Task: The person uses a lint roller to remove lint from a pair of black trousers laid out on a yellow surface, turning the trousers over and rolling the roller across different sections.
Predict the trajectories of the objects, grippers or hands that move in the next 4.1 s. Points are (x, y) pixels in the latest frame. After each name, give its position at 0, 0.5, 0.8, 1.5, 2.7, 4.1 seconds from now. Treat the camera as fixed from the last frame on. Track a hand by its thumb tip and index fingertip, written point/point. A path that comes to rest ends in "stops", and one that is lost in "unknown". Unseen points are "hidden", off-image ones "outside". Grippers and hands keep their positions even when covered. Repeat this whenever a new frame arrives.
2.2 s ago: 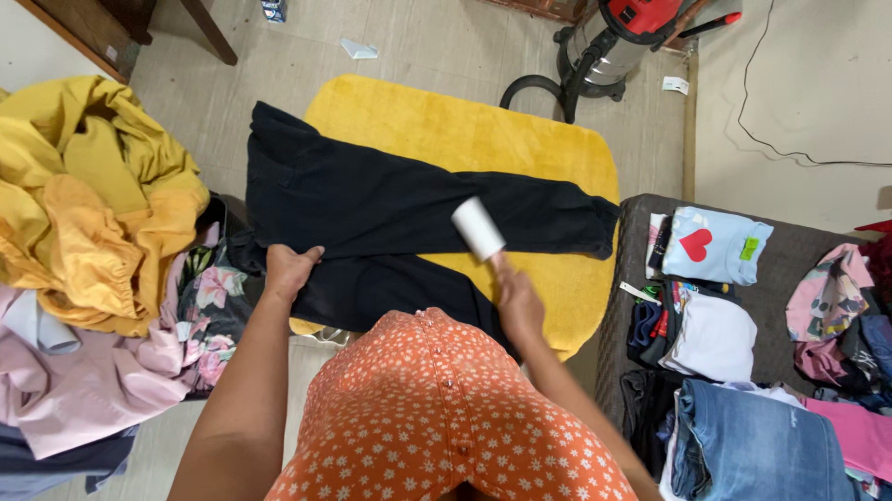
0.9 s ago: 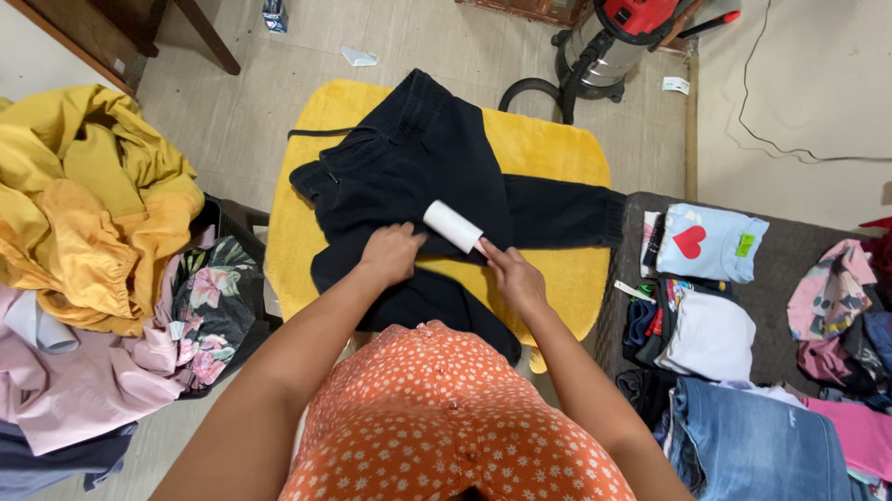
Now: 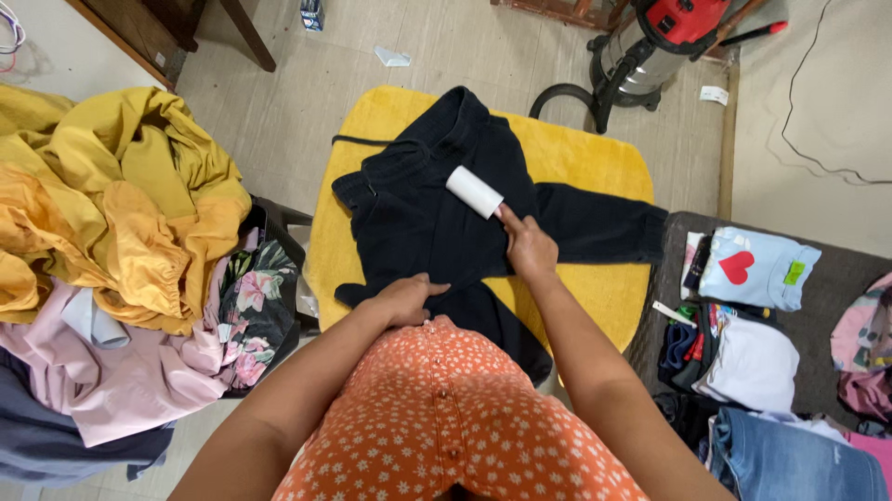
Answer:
black trousers: (446, 230) (446, 225) (441, 227) (416, 234) (311, 241) (478, 185)
white lint roller with pink handle: (477, 193) (518, 181) (494, 195) (487, 179) (700, 368) (834, 171)
left hand: (423, 320)/(446, 287) (422, 267)/(430, 242) (383, 248)/(374, 189) (345, 276)/(337, 205) (197, 241)/(214, 237) (273, 176)/(275, 170)
right hand: (509, 229)/(501, 210) (538, 229)/(537, 214) (522, 236)/(518, 222) (498, 224)/(509, 216) (638, 369)/(629, 368) (764, 236)/(765, 230)

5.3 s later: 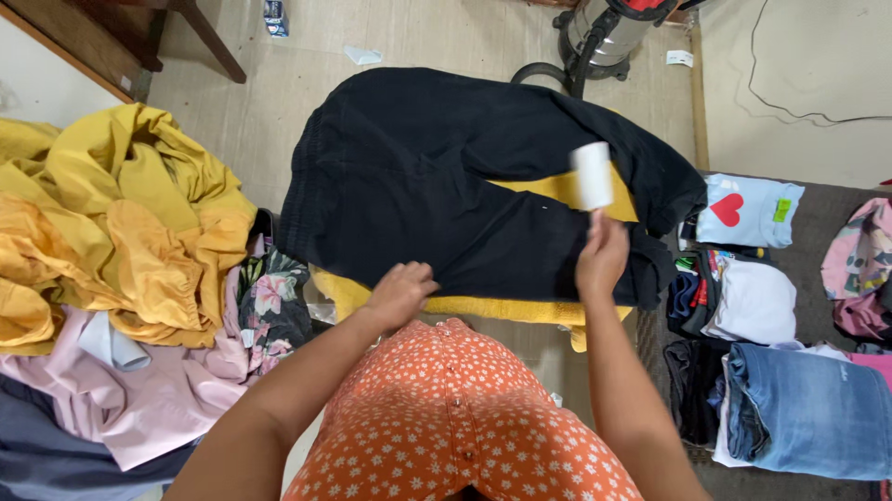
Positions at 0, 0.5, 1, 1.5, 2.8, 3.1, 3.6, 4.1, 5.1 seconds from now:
black trousers: (446, 188) (452, 169) stops
white lint roller with pink handle: (592, 180) (582, 193) (472, 221) (430, 232) (402, 104) (359, 187) (381, 159) (471, 107) (466, 269)
left hand: (425, 297)/(436, 287) (439, 295)/(454, 286) (443, 289)/(444, 284) (411, 309)/(427, 270) (356, 294)/(360, 249) (349, 286)/(362, 249) (361, 298)/(362, 246) (359, 298)/(362, 244) (411, 310)/(419, 279)
right hand: (589, 230)/(591, 222) (596, 224)/(595, 223) (512, 244)/(500, 235) (478, 238)/(476, 232) (436, 146)/(429, 146) (401, 201)/(391, 198) (426, 184)/(420, 182) (492, 151)/(491, 139) (515, 276)/(504, 266)

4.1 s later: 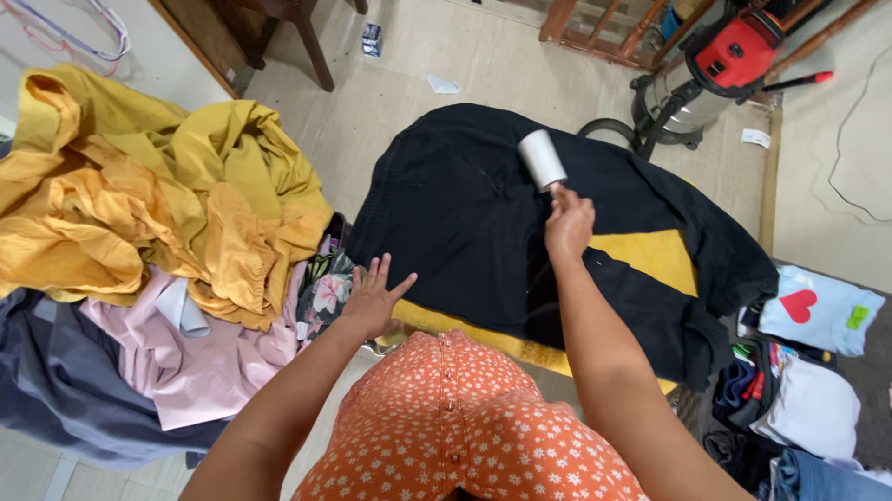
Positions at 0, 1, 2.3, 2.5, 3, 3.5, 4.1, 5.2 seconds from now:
black trousers: (516, 216) (516, 216) (537, 225) (530, 222) (528, 192) (489, 216) (487, 215) (495, 213)
white lint roller with pink handle: (544, 163) (512, 318) (682, 247) (698, 289) (756, 189) (548, 273) (616, 238) (410, 234)
left hand: (401, 327)/(413, 275) (450, 349)/(463, 319) (511, 302)/(517, 302) (540, 281)/(543, 280) (393, 190)/(407, 192) (399, 273)/(395, 273) (387, 272)/(392, 269) (368, 263)/(390, 272)
right hand: (556, 207)/(558, 196) (559, 335)/(550, 323) (676, 293)/(699, 283) (682, 327)/(721, 321) (711, 247)/(733, 263) (576, 313)/(571, 303) (601, 279)/(599, 280) (453, 254)/(443, 244)

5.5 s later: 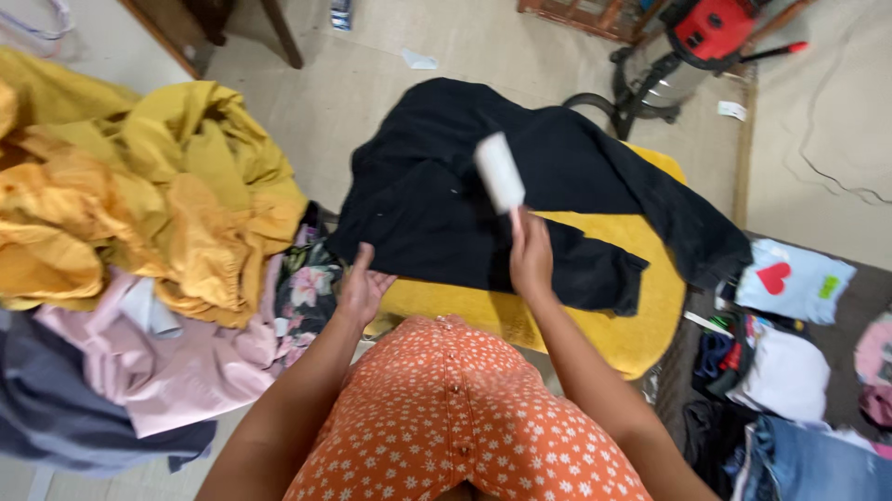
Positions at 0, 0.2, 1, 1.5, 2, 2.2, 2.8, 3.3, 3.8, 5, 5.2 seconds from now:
black trousers: (481, 202) (477, 189) (485, 195) (449, 201) (449, 191) (452, 190) (480, 240) (447, 247) (472, 201) (463, 238) (467, 238)
white lint roller with pink handle: (500, 175) (489, 295) (518, 301) (677, 268) (697, 254) (694, 233) (858, 221) (710, 212) (798, 154) (735, 255) (670, 234)
left hand: (370, 249)/(386, 254) (407, 267)/(403, 277) (396, 262)/(398, 272) (376, 297)/(372, 316) (461, 255)/(454, 272) (446, 207)/(455, 222) (330, 197)/(336, 193) (375, 191)/(383, 206) (346, 207)/(354, 213) (400, 249)/(402, 262) (404, 252)/(403, 265)
right hand: (518, 232)/(519, 215) (524, 330)/(520, 315) (555, 337)/(553, 323) (633, 293)/(648, 303) (666, 288)/(680, 290) (675, 275)/(686, 272) (764, 262)/(769, 258) (684, 257)/(689, 250) (745, 206)/(761, 193) (707, 291)/(724, 281) (654, 285)/(660, 273)

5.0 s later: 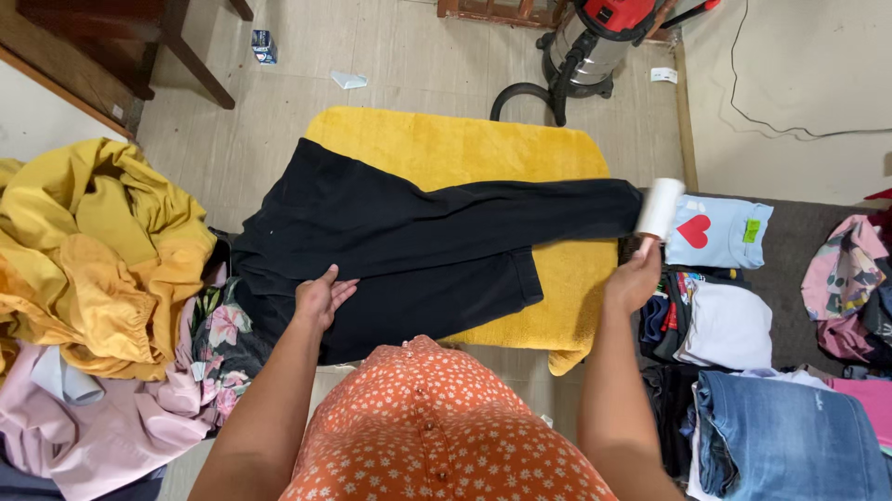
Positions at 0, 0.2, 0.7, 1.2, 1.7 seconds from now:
white lint roller with pink handle: (658, 212) (589, 203) (589, 172) (423, 238) (572, 216)
left hand: (333, 266)/(340, 278) (337, 268)/(341, 280) (346, 277)/(343, 285) (344, 274)/(348, 284) (315, 251)/(323, 247)
right hand: (638, 253)/(654, 239) (582, 256)/(589, 243) (596, 207)/(594, 202) (461, 264)/(452, 255) (540, 244)/(550, 244)

